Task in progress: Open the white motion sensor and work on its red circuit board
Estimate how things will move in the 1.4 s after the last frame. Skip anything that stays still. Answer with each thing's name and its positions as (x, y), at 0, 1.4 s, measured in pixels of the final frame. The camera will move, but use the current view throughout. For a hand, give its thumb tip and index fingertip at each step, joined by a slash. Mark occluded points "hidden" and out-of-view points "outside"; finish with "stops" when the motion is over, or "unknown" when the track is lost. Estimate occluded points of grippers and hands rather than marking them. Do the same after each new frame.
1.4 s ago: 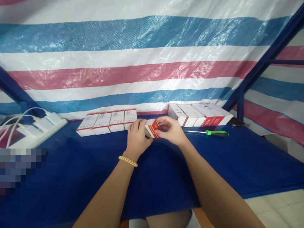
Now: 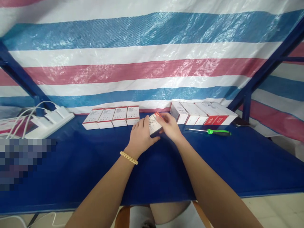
left hand: (156, 135)/(149, 116) (160, 130)/(149, 116)

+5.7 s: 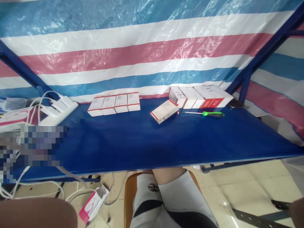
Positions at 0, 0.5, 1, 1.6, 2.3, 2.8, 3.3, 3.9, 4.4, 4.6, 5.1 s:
small red and white cardboard box: (164, 111) (164, 111) (164, 111) (157, 111) (154, 112) (152, 109) (147, 116) (148, 112) (145, 113) (146, 112) (135, 115)

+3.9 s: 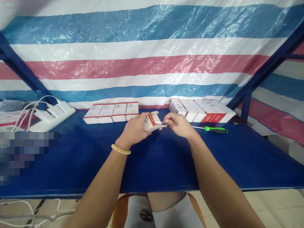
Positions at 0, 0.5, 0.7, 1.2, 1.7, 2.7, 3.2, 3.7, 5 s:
small red and white cardboard box: (147, 123) (143, 124) (144, 123) (132, 125) (110, 131) stops
white motion sensor with antenna: hidden hidden hidden (157, 117) (171, 132) (153, 130) (156, 122) stops
left hand: (150, 132)/(150, 115) (148, 130)/(150, 116) (148, 130)/(150, 115) (138, 130)/(142, 113) (155, 130)/(151, 115) (154, 137)/(155, 122) (159, 130)/(151, 116) (158, 132)/(150, 118) (155, 130)/(149, 114)
right hand: (165, 120)/(164, 123) (157, 125)/(160, 128) (159, 123)/(163, 128) (188, 106)/(188, 110) (193, 107)/(193, 111) (210, 109)/(214, 114) (186, 105)/(181, 107) (163, 119)/(163, 113) (161, 121)/(163, 115)

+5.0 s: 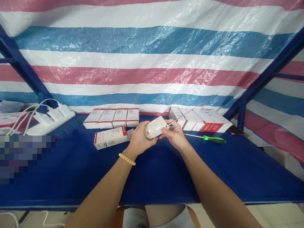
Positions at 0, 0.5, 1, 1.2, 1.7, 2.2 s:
white motion sensor with antenna: (155, 128) (154, 127) (151, 131) (149, 130) (152, 128) (156, 127)
left hand: (155, 137)/(150, 122) (153, 136)/(149, 122) (147, 140)/(148, 123) (146, 138)/(145, 123) (150, 137)/(148, 123) (155, 136)/(155, 122)
right hand: (161, 129)/(164, 123) (167, 122)/(166, 120) (208, 115)/(210, 117) (199, 116)/(198, 118) (164, 121)/(160, 123) (157, 122)/(157, 119)

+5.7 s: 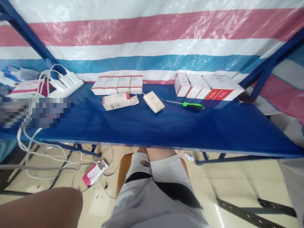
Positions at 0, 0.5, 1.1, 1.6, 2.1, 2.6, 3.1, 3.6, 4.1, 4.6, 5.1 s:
green and black screwdriver: (185, 104) (185, 104) (185, 104) (181, 97) (184, 96) (183, 98) (183, 97) (183, 96) (182, 96) (183, 97) (180, 98)

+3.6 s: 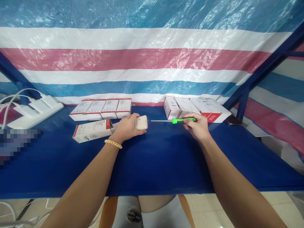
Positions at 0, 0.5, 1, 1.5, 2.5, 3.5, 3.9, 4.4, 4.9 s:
right hand: (183, 119)/(184, 117) (182, 120)/(183, 118) (181, 119)/(183, 118) (181, 114)/(181, 120) (180, 117)/(183, 114) (181, 115)/(182, 114) (182, 113)/(182, 116) (182, 114)/(183, 114) (180, 116)/(184, 115)

